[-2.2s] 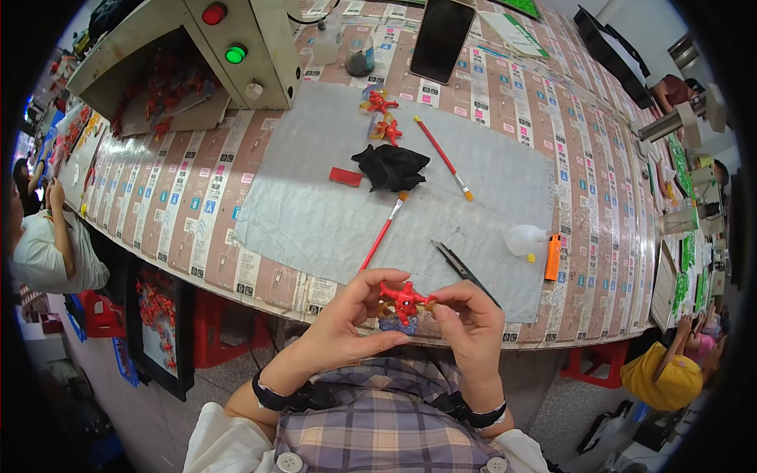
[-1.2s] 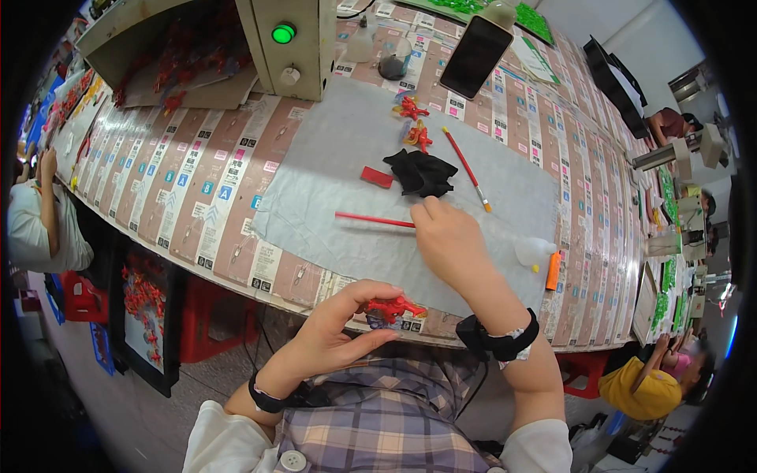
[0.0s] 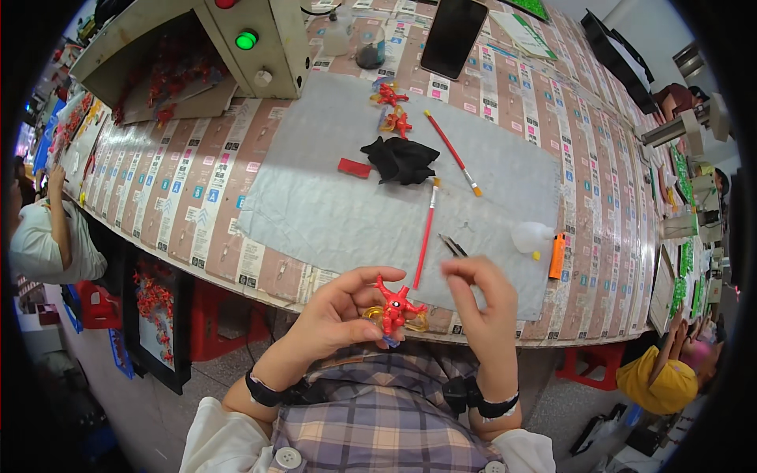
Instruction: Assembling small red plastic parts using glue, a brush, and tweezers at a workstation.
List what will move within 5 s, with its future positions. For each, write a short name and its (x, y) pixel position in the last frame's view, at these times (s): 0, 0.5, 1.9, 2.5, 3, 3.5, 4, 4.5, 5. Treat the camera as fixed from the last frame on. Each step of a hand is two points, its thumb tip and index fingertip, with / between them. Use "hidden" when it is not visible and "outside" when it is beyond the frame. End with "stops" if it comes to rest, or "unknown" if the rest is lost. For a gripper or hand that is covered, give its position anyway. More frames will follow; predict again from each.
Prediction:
red plastic figurine with translucent base: (395, 310) (404, 312) (402, 317) (397, 316) (403, 315) (406, 317) (410, 306) (422, 295) (418, 308)
left hand: (382, 337)/(398, 271) (394, 332)/(410, 275) (416, 346)/(414, 260) (410, 346)/(410, 263) (400, 319)/(417, 312) (399, 314)/(418, 329) (408, 311)/(416, 306) (409, 301)/(427, 273) (415, 321)/(414, 264)
right hand: (448, 279)/(446, 265) (431, 314)/(433, 307) (420, 321)/(425, 311) (421, 323)/(427, 316) (424, 324)/(434, 316) (423, 326)/(434, 319) (429, 315)/(438, 312) (412, 321)/(432, 303) (439, 315)/(443, 306)

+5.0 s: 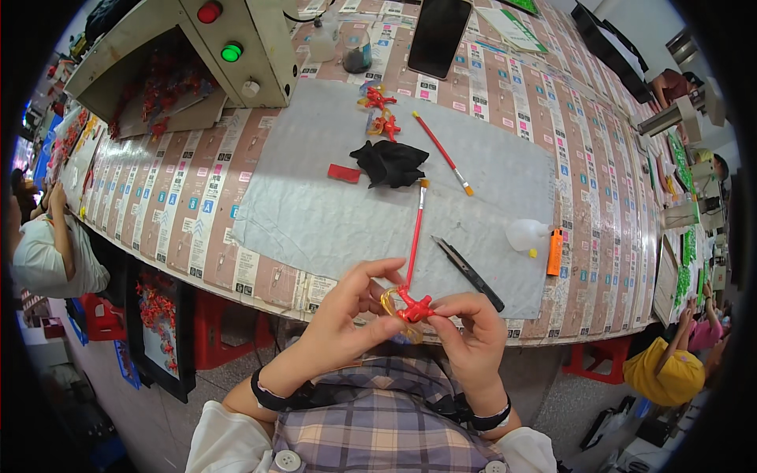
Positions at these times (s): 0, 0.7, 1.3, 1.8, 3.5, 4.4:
red plastic figurine with translucent base: (409, 311) (398, 322) (392, 291) (375, 288) (383, 299) (375, 296)
white plastic glue bottle: (525, 234) (525, 234) (525, 234) (525, 234) (496, 315) (534, 230)
left hand: (406, 324)/(404, 267) (398, 298)/(421, 294) (419, 320)/(407, 255) (403, 324)/(397, 258) (412, 335)/(413, 267) (387, 324)/(391, 261)
right hand: (432, 317)/(435, 309) (427, 316)/(420, 316) (421, 305)/(409, 303) (533, 239)/(550, 226) (502, 333)/(513, 294) (525, 239)/(537, 224)

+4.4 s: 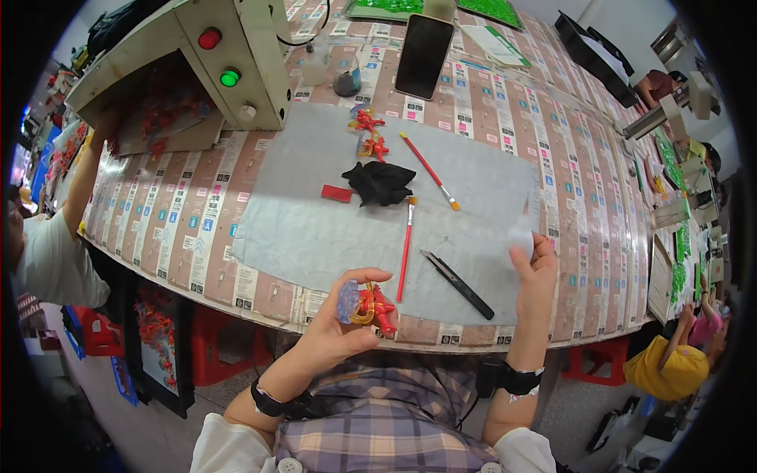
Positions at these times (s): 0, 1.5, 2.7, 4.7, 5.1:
red plastic figurine with translucent base: (368, 306) (383, 321) stops
left hand: (380, 331)/(382, 274) (381, 319)/(388, 309) (385, 324)/(386, 320) stops
right hand: (512, 249)/(523, 234) (407, 327)/(411, 318) (401, 329)/(406, 322) unknown

